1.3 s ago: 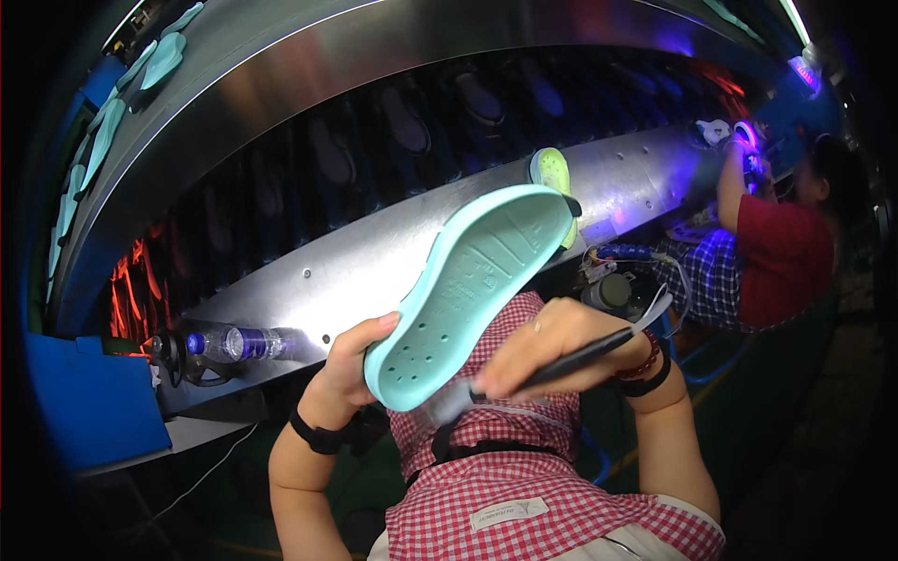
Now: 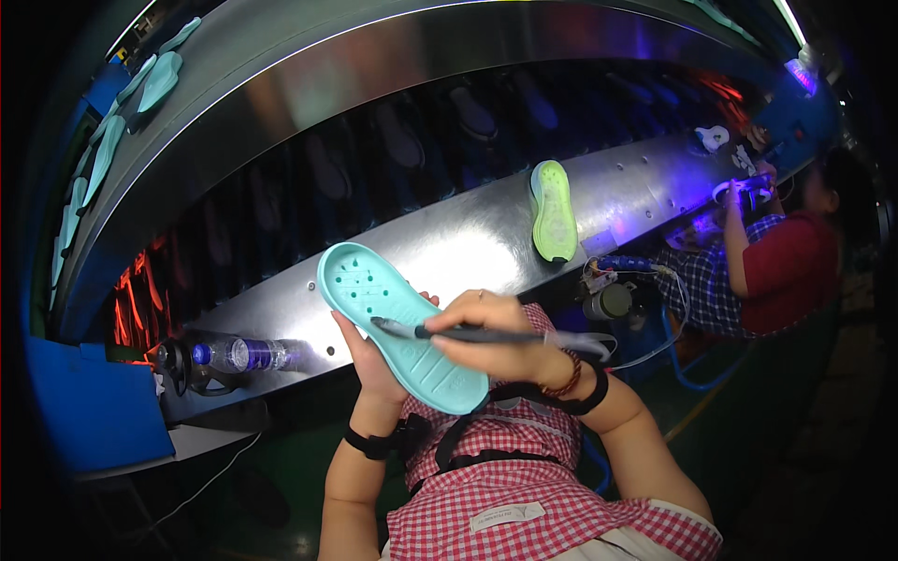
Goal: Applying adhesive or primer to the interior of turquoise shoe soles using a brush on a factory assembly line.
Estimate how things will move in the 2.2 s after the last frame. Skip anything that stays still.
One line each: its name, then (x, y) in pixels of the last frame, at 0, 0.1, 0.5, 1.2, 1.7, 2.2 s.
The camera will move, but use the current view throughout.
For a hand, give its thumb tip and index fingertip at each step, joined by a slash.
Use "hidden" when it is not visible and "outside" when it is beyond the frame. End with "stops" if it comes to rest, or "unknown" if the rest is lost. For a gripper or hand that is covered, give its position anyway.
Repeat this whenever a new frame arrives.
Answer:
turquoise shoe sole: (401, 330) (383, 320) (383, 327) (327, 313) (364, 256) (359, 241)
black-handled glue brush with tube: (470, 334) (463, 385) (477, 385) (509, 362) (492, 368) (496, 357)
left hand: (326, 311)/(398, 281) (314, 314)/(383, 279) (309, 320)/(388, 274) (240, 336)/(313, 253) (307, 324)/(364, 266) (295, 319)/(356, 260)
right hand: (445, 346)/(438, 326) (446, 380)/(441, 368) (457, 398)/(446, 380) (497, 396)/(484, 379) (472, 392)/(458, 372) (471, 396)/(455, 379)

